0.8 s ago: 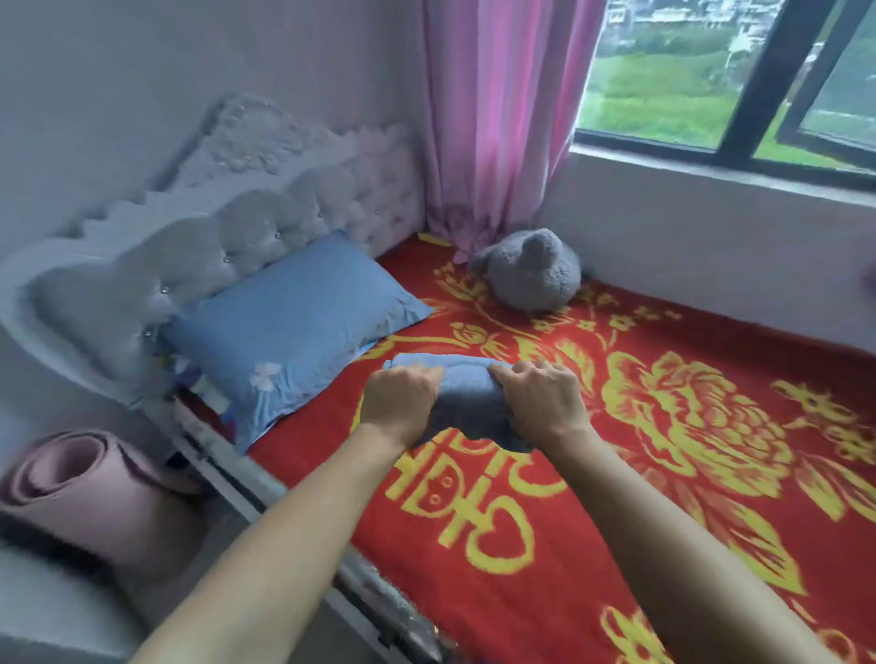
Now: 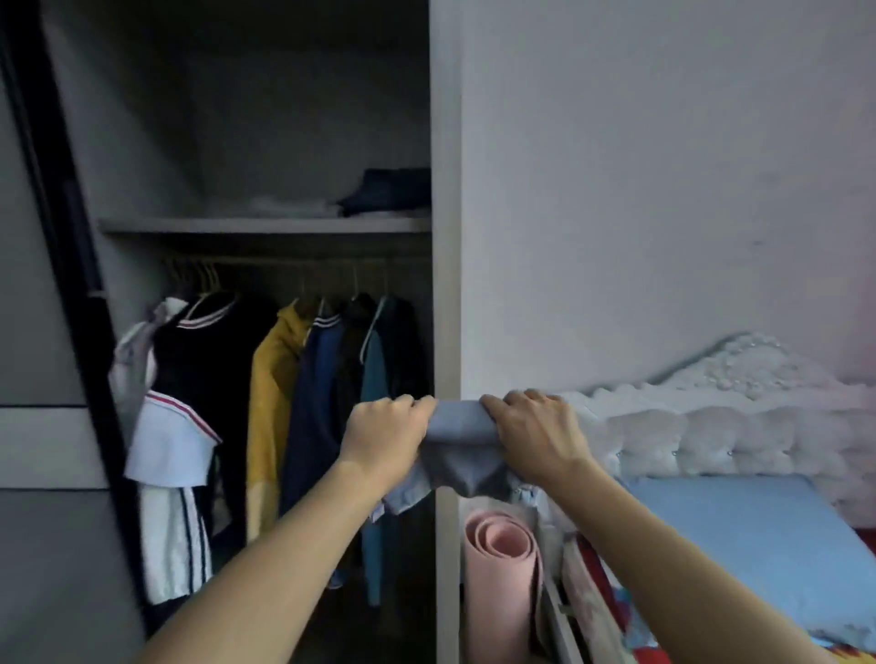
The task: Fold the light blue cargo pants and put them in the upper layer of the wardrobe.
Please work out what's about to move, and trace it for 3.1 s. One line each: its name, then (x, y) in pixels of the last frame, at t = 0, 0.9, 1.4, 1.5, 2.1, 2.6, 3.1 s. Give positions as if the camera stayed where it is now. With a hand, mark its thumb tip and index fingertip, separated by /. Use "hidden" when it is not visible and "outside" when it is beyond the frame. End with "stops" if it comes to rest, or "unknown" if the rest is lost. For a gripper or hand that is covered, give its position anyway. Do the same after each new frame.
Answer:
folded light blue cargo pants: (457, 449) (271, 140) (279, 145) (281, 140) (294, 180) (289, 188) (288, 187)
left hand: (409, 432)/(421, 414) (221, 113)/(229, 94) (242, 119)/(248, 106) (249, 117)/(254, 107) (272, 188)/(281, 176) (267, 205)/(282, 194) (271, 214)/(278, 195)
right hand: (502, 428)/(485, 401) (299, 118)/(296, 100) (301, 125)/(299, 115) (300, 119)/(298, 108) (315, 193)/(310, 179) (313, 216)/(314, 199) (312, 215)/(311, 188)

